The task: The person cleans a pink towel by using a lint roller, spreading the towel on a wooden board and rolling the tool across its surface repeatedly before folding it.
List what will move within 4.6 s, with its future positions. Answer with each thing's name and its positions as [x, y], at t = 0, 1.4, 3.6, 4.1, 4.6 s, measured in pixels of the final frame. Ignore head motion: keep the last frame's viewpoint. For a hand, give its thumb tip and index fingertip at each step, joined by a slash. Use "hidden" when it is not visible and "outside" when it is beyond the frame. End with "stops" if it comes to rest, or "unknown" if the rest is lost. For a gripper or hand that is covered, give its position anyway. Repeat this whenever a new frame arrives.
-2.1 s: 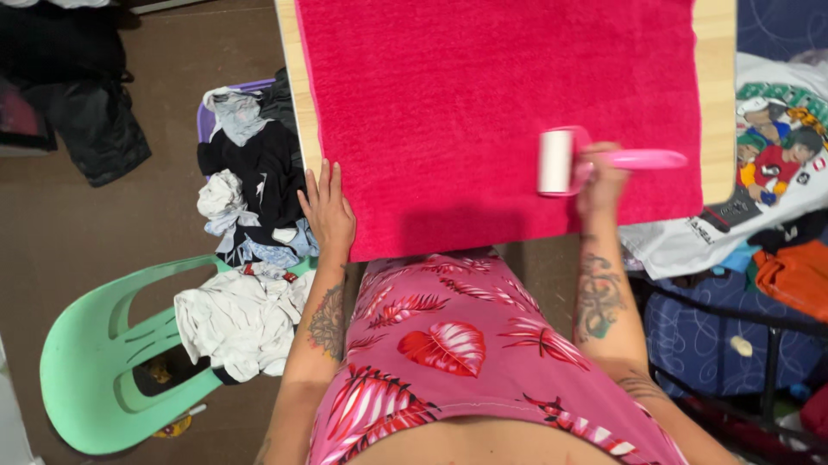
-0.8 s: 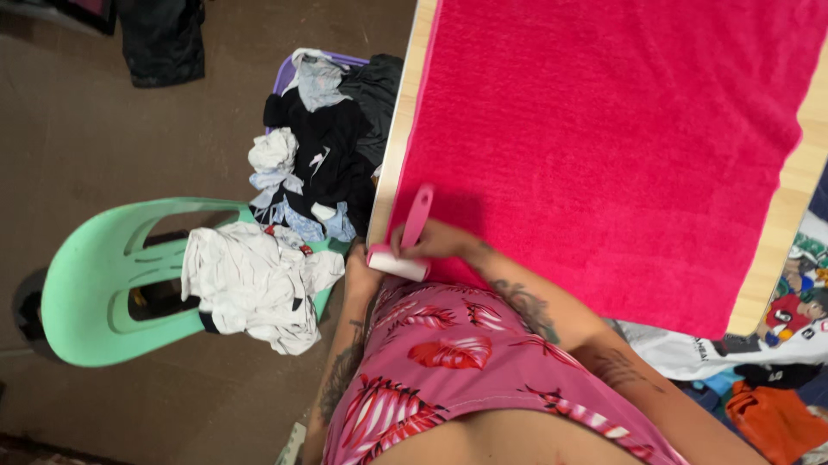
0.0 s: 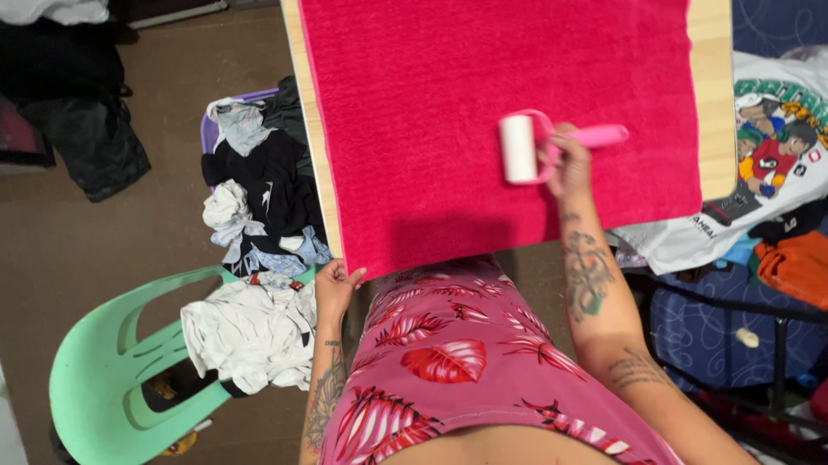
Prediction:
pink towel: [505, 116] [511, 131] [532, 88] [538, 78] [534, 77]
pink lint roller: [550, 143] [675, 257] [753, 120] [589, 134] [630, 170]
left hand: [363, 268]/[355, 265] [388, 277]/[383, 271] [519, 165]/[515, 141] stops
right hand: [557, 138]/[559, 135] [711, 261]/[692, 230] [743, 116]/[738, 115] [591, 144]/[586, 130] [633, 184]/[632, 174]

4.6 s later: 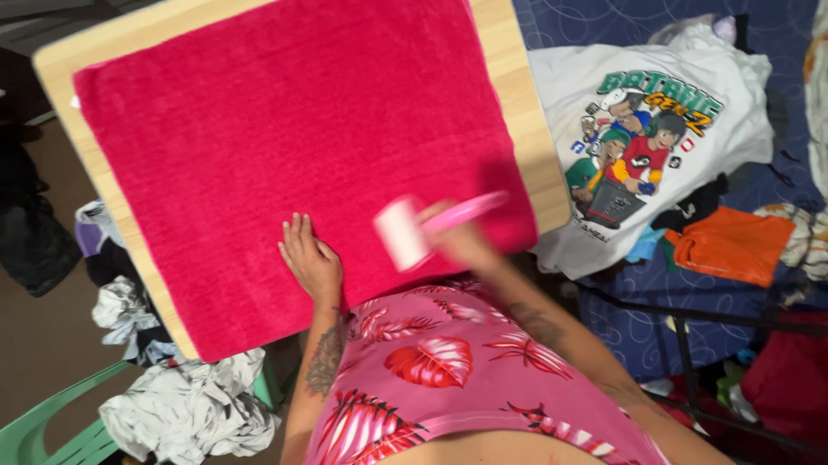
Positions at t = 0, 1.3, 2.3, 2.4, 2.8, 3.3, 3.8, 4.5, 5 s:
pink towel: [304, 158] [294, 177] [305, 168] [309, 169] [325, 162] [324, 163] [321, 164] [313, 188] [295, 201]
pink lint roller: [427, 225] [293, 197] [237, 280] [247, 197] [193, 327] [191, 327] [302, 203] [434, 269] [250, 279]
left hand: [315, 241]/[303, 217] [249, 345]/[180, 311] [252, 343]/[174, 322] [257, 346]/[180, 326] [235, 344]/[203, 329] [241, 342]/[217, 331] [224, 342]/[189, 349] [220, 352]/[215, 345] [191, 296]/[189, 272]
right hand: [434, 237]/[431, 228] [286, 205]/[286, 200] [238, 284]/[237, 282] [240, 207]/[240, 205] [194, 335]/[189, 331] [190, 326]/[187, 320] [308, 198]/[307, 195] [455, 262]/[443, 263] [250, 287]/[246, 275]

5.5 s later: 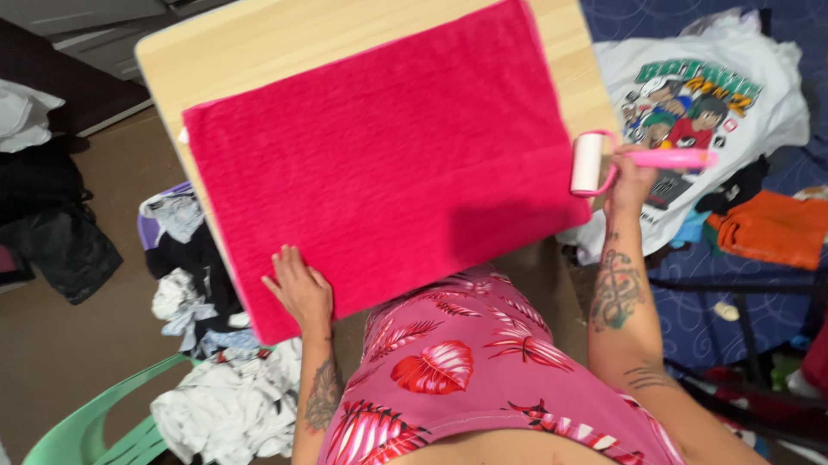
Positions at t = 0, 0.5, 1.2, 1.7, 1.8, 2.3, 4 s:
pink towel: [386, 174] [388, 171] [398, 164] [381, 166] [380, 172] [405, 167] [434, 183]
pink lint roller: [621, 160] [581, 131] [655, 108] [579, 172] [627, 172] [483, 216] [311, 260]
left hand: [311, 263]/[293, 244] [396, 202]/[387, 179] [398, 203]/[391, 180] [395, 203]/[387, 180] [385, 209]/[379, 187] [279, 281]/[260, 286] [278, 308]/[272, 302]
right hand: [595, 154]/[600, 148] [576, 126]/[570, 129] [641, 103]/[645, 103] [575, 174]/[573, 168] [609, 166]/[611, 163] [491, 213]/[491, 211] [315, 258]/[318, 258]

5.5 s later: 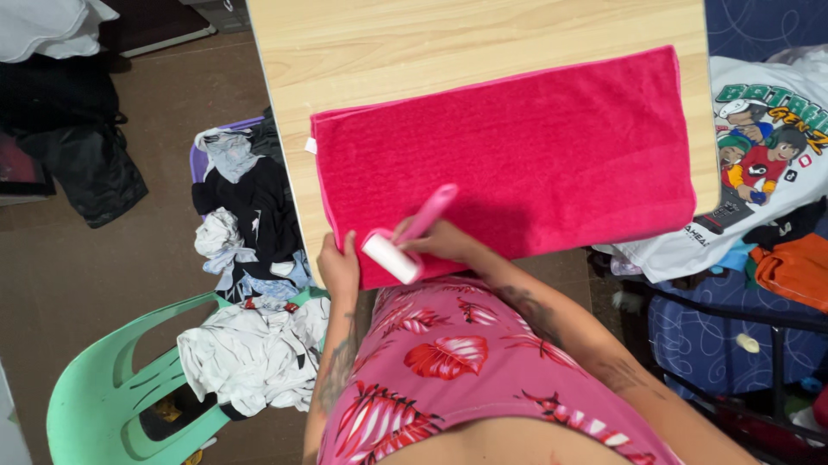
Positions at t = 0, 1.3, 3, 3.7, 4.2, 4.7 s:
pink towel: [505, 168] [494, 171] [513, 172] [497, 171] [512, 170] [491, 196]
pink lint roller: [406, 240] [537, 185] [673, 100] [596, 153] [529, 186] [393, 218]
left hand: [350, 233]/[343, 241] [430, 194]/[422, 170] [509, 165]/[503, 128] [487, 167]/[483, 139] [387, 244]/[370, 232] [339, 276]/[325, 271]
right hand: [414, 240]/[408, 234] [519, 195]/[516, 189] [631, 123]/[625, 118] [557, 163]/[554, 159] [529, 183]/[525, 180] [414, 220]/[411, 218]

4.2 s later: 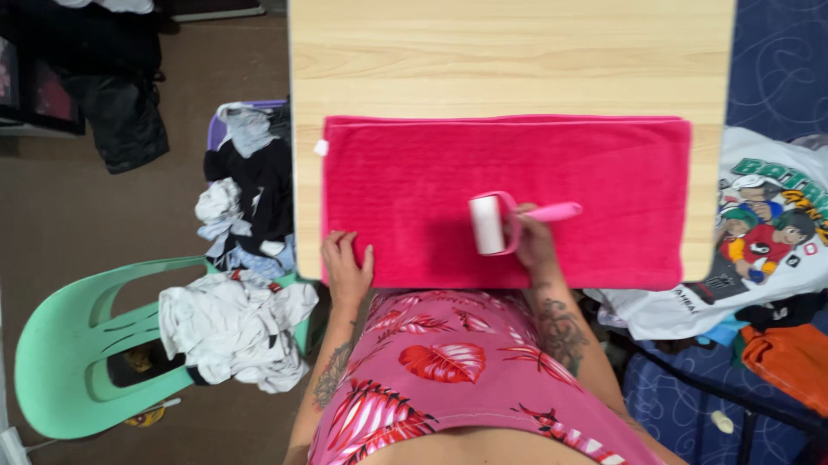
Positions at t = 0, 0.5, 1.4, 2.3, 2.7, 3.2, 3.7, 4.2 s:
pink towel: [505, 200] [484, 221] [492, 226] [500, 230] [489, 237] [490, 247] [472, 258] [453, 248]
pink lint roller: [515, 218] [375, 222] [335, 226] [459, 205] [626, 135] [671, 123] stops
left hand: [370, 247]/[356, 232] [317, 269]/[305, 261] [320, 246]/[309, 222] [348, 224]/[336, 195] [344, 223]/[330, 197] [352, 203]/[321, 190] [392, 274]/[383, 249] [392, 276]/[384, 256]
right hand: [521, 216]/[518, 213] [401, 229]/[399, 226] [366, 243]/[363, 237] [460, 220]/[455, 216] [580, 150]/[577, 146] [610, 217]/[655, 180] [537, 260]/[539, 242] [488, 294]/[482, 277]

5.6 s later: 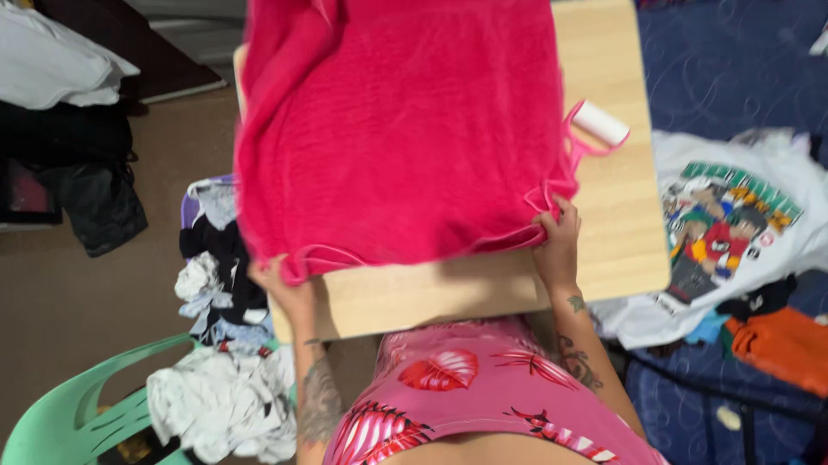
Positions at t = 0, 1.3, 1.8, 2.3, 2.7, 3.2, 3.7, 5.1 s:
pink towel: [408, 129] [409, 145] [451, 145] [506, 147] [468, 151] [478, 159] [475, 160] [464, 137]
pink lint roller: [585, 142] [591, 148] [672, 172] [716, 161] [585, 186] [505, 218] [376, 261] [560, 199]
left hand: [299, 263]/[285, 254] [539, 222]/[526, 204] [604, 241]/[605, 228] [496, 250]/[466, 228] [360, 273]/[327, 287] [329, 265]/[330, 272] [335, 267]/[335, 270] [455, 215]/[451, 192]
right hand: [540, 231]/[534, 220] [577, 183]/[588, 176] [641, 207]/[650, 199] [666, 189]/[685, 184] [569, 225]/[575, 224] [501, 259]/[499, 261] [377, 256]/[378, 240] [577, 200]/[576, 197]

